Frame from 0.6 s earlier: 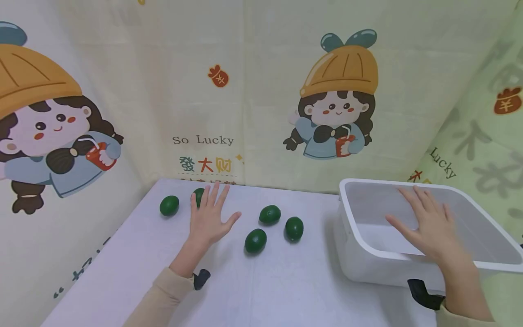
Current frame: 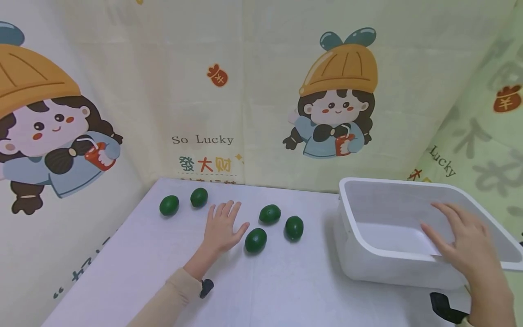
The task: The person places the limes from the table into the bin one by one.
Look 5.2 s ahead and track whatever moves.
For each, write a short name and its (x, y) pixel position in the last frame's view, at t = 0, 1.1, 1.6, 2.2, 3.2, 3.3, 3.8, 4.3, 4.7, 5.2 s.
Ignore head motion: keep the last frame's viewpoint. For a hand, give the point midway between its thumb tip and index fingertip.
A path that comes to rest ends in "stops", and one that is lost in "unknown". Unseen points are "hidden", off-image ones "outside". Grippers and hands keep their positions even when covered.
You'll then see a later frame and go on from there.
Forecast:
green lime: (256, 241) (256, 241) (256, 240) (257, 240) (257, 240) (258, 239) (267, 234) (281, 225) (295, 213) (310, 203)
left hand: (242, 215) (256, 239) (255, 242) (253, 244) (254, 243) (255, 243) (264, 238) (278, 227) (293, 217) (309, 206)
right hand: (435, 215) (475, 247) (478, 254) stops

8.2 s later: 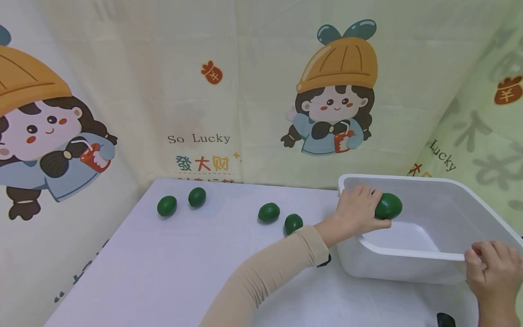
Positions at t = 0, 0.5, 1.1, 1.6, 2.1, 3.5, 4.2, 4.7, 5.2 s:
green lime: (387, 206) (418, 237) stops
green lime: (293, 224) (293, 224) (293, 224) (293, 224) (293, 224) (293, 224) (294, 212) stops
left hand: (388, 213) (388, 210) (378, 206) (361, 202) (334, 199) (297, 222) (294, 226) stops

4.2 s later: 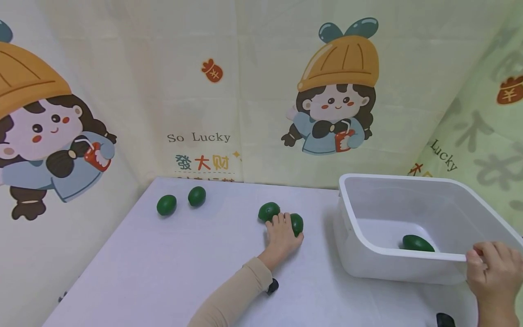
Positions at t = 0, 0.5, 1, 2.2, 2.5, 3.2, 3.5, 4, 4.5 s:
green lime: (295, 224) (295, 225) (295, 224) (299, 222) (301, 219) (307, 213) (310, 210) (313, 206) (317, 200)
left hand: (294, 227) (293, 229) (293, 229) (298, 226) (300, 224) (306, 219) (308, 216) (311, 212) (315, 207)

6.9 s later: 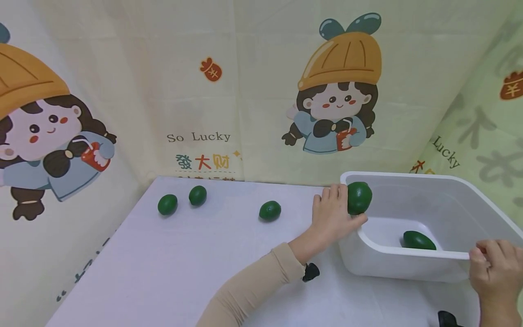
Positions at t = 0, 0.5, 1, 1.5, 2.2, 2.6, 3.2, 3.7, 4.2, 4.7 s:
green lime: (359, 198) (373, 204) (381, 207) (384, 208) (385, 210) (377, 218) hidden hidden hidden hidden
left hand: (358, 205) (371, 210) (381, 214) (385, 214) (385, 216) (382, 217) (380, 214) (362, 204) (334, 200) (313, 199)

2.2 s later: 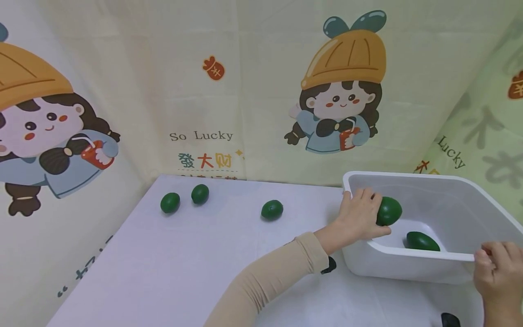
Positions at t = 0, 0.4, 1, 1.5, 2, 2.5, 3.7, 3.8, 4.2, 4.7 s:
green lime: (388, 211) (380, 218) hidden hidden hidden hidden hidden hidden hidden hidden
left hand: (389, 216) (386, 217) (384, 214) (366, 204) (337, 200) (316, 199) (275, 207) (273, 207) (269, 210) (269, 212)
right hand: (495, 251) (495, 251) (496, 252) (495, 252) (495, 251) (496, 249) (497, 261) stops

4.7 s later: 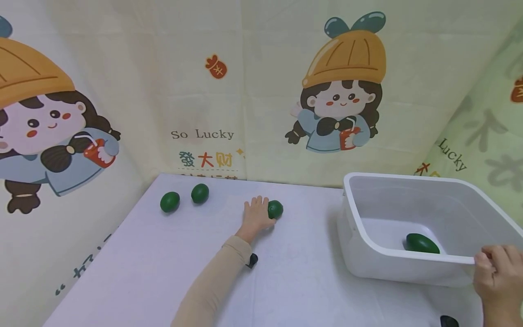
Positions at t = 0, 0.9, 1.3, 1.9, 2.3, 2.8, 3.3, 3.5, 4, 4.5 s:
green lime: (274, 210) (274, 209) (274, 209) (276, 207) (279, 203) (286, 199) (297, 196) (302, 194) (314, 192) (326, 188)
left hand: (271, 211) (270, 211) (271, 211) (274, 209) (278, 206) (284, 202) (295, 198) (301, 197) (311, 195) (324, 192)

